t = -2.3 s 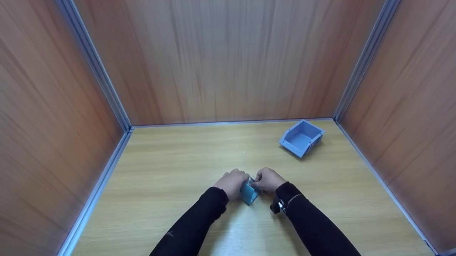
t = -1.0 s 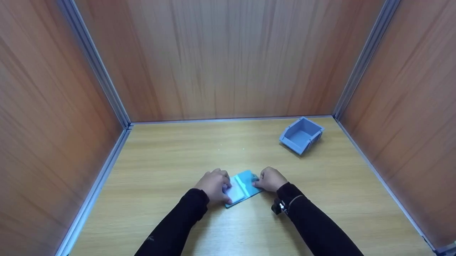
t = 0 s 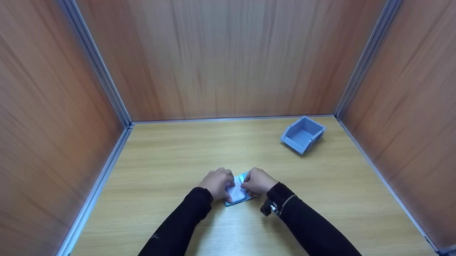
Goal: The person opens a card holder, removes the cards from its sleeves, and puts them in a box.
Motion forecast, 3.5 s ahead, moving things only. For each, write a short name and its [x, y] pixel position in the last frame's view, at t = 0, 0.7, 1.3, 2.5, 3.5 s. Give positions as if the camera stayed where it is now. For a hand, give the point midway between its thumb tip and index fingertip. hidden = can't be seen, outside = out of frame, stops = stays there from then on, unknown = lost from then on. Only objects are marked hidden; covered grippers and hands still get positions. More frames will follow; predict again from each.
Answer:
white card: [237, 191] [235, 191] [237, 190] [239, 187] [253, 169]
right hand: [240, 190] [238, 191] [240, 193] [243, 191] [258, 173]

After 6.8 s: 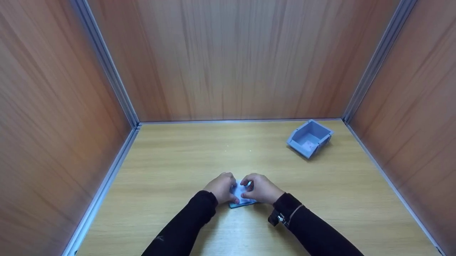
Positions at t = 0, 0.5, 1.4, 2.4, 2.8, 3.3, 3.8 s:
right hand: [238, 192] [235, 195] [233, 191] [251, 185] [250, 190] [241, 192] [243, 194]

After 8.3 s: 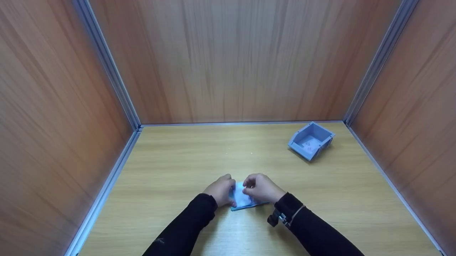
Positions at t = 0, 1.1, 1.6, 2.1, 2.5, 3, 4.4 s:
right hand: [240, 191] [234, 197] [238, 185] [246, 187] [256, 190] [249, 193] [245, 195]

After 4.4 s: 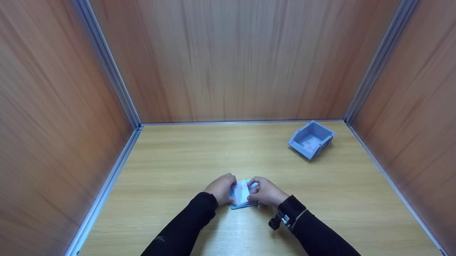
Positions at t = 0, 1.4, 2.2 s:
white card: [244, 191] [250, 186] [265, 163]
right hand: [245, 194] [253, 190] [269, 167]

